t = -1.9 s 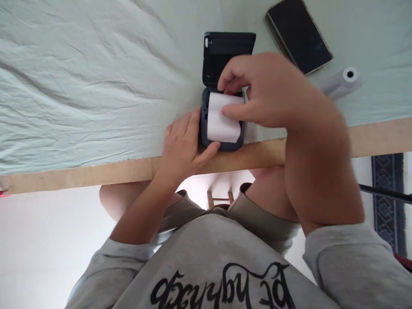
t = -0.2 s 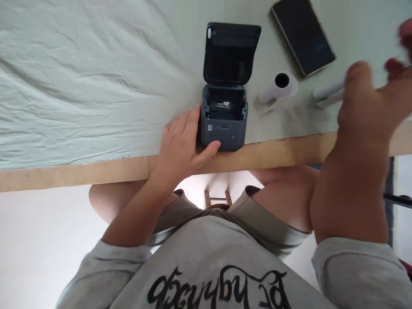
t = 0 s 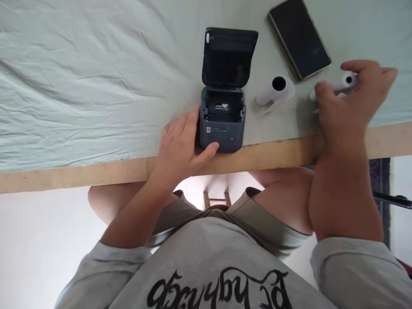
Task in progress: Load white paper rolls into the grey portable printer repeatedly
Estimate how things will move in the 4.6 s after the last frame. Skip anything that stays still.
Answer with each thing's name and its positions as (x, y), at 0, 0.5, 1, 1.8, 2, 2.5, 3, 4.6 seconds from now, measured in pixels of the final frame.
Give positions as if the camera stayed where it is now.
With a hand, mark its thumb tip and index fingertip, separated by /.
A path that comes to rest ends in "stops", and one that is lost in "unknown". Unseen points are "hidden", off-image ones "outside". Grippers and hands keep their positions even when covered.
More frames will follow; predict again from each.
white paper roll with narrow core: (336, 86) (299, 93) (292, 99) (327, 82) (354, 50) (224, 96) (221, 107) (225, 133)
right hand: (313, 95)/(339, 67) (302, 107)/(299, 82) (293, 115)/(285, 81) (325, 88)/(326, 70) (337, 68)/(355, 38) (226, 107)/(207, 89) (227, 106)/(222, 106) (235, 101)/(239, 54)

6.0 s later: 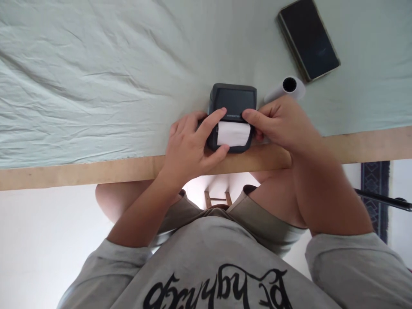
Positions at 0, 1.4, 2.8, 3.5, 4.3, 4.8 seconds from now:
left hand: (226, 146)/(222, 111) (224, 144)/(220, 112) (231, 155)/(206, 103) (228, 153)/(212, 107) (222, 137)/(209, 104) (220, 137)/(209, 106)
right hand: (232, 112)/(256, 135) (251, 128)/(257, 132) (238, 142)/(258, 132) (234, 144)/(257, 130) (235, 111)/(256, 135) (250, 78)/(243, 88)

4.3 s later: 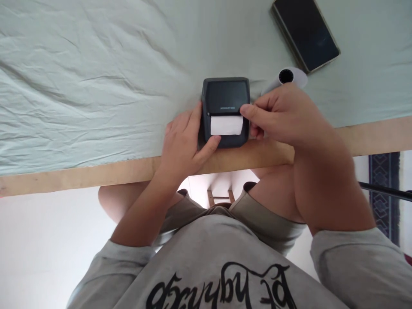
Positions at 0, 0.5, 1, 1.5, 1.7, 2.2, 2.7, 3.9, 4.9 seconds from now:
white paper roll with wide black core: (281, 82) (281, 82) (281, 82) (281, 82) (281, 82) (281, 82) (281, 82) (289, 98) (251, 80)
white paper roll with narrow core: (227, 125) (227, 125) (227, 113) (236, 98) (274, 84) (401, 36) (344, 60) (337, 81) (337, 81)
left hand: (219, 135)/(205, 103) (218, 136)/(207, 105) (220, 140)/(208, 108) (208, 139)/(208, 106) (211, 139)/(207, 107) (213, 138)/(210, 105) stops
right hand: (231, 109)/(254, 132) (245, 74)/(238, 85) (237, 109)/(223, 100) (244, 106)/(227, 92) unknown

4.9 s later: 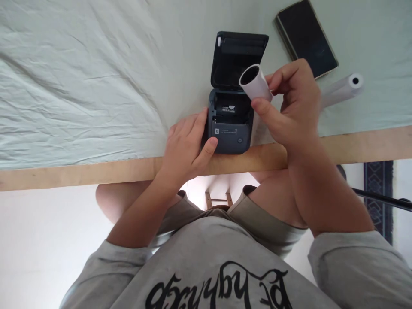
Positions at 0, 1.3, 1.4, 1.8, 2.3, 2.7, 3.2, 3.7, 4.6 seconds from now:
grey portable printer: (230, 121) (224, 113) (224, 113) (224, 113) (224, 113) (228, 121) (227, 122) (229, 121) (231, 120)
white paper roll with wide black core: (256, 86) (218, 141) (216, 140) (217, 140) (233, 109) (235, 99) (230, 114) (232, 132) (232, 132)
left hand: (217, 140)/(212, 109) (204, 157)/(222, 114) (205, 157)/(222, 116) (206, 156)/(221, 118) (203, 144)/(213, 107) (221, 145)/(222, 121) (220, 142)/(211, 108) (223, 141)/(215, 111) (222, 143)/(215, 111)
right hand: (248, 102)/(265, 94) (219, 138)/(224, 143) (219, 136)/(226, 144) (223, 134)/(231, 144) (235, 117)/(246, 125) (237, 107)/(239, 105) (237, 123)/(239, 129) (247, 123)/(249, 122) (259, 99)/(258, 78)

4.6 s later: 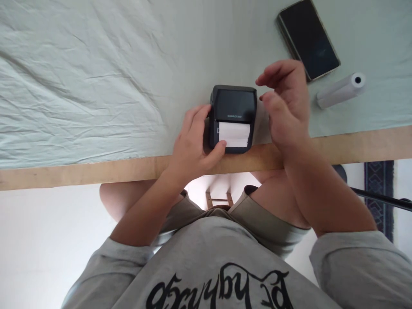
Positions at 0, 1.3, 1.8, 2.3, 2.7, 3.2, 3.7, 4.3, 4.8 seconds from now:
white paper roll with wide black core: (234, 132) (234, 132) (234, 132) (234, 132) (234, 132) (234, 132) (233, 114) (322, 57) (290, 89)
left hand: (223, 143)/(216, 110) (231, 156)/(216, 101) (231, 161)/(215, 105) (230, 156)/(214, 107) (231, 152)/(212, 108) (229, 151)/(209, 108) stops
right hand: (262, 98)/(260, 77) (247, 110)/(236, 89) (252, 102)/(243, 86) (235, 130)/(242, 88) (237, 125)/(245, 93) (243, 98)/(246, 97) (241, 113)/(226, 100) (318, 72)/(319, 63) (271, 93)/(288, 93)

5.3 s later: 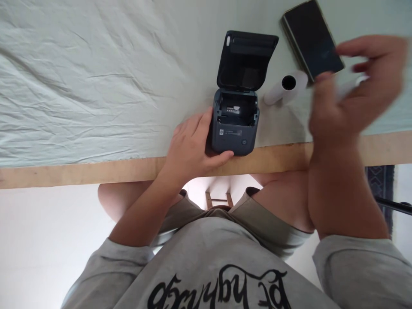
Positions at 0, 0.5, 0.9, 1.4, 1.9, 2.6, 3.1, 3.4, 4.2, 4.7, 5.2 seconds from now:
grey portable printer: (235, 121) (235, 120) (236, 120) (236, 120) (235, 121) (227, 111) stops
white paper roll with narrow core: (351, 87) (337, 86) (329, 86) (311, 96) (334, 66) (219, 138) (212, 151) (207, 145) stops
left hand: (231, 152)/(213, 110) (229, 150)/(215, 108) (230, 148)/(216, 107) (229, 150)/(213, 107) (231, 153)/(215, 109) (222, 148)/(219, 126) (204, 161)/(228, 131) (203, 159)/(222, 131) (206, 153)/(221, 128) (204, 151)/(224, 131) (203, 145)/(223, 120)

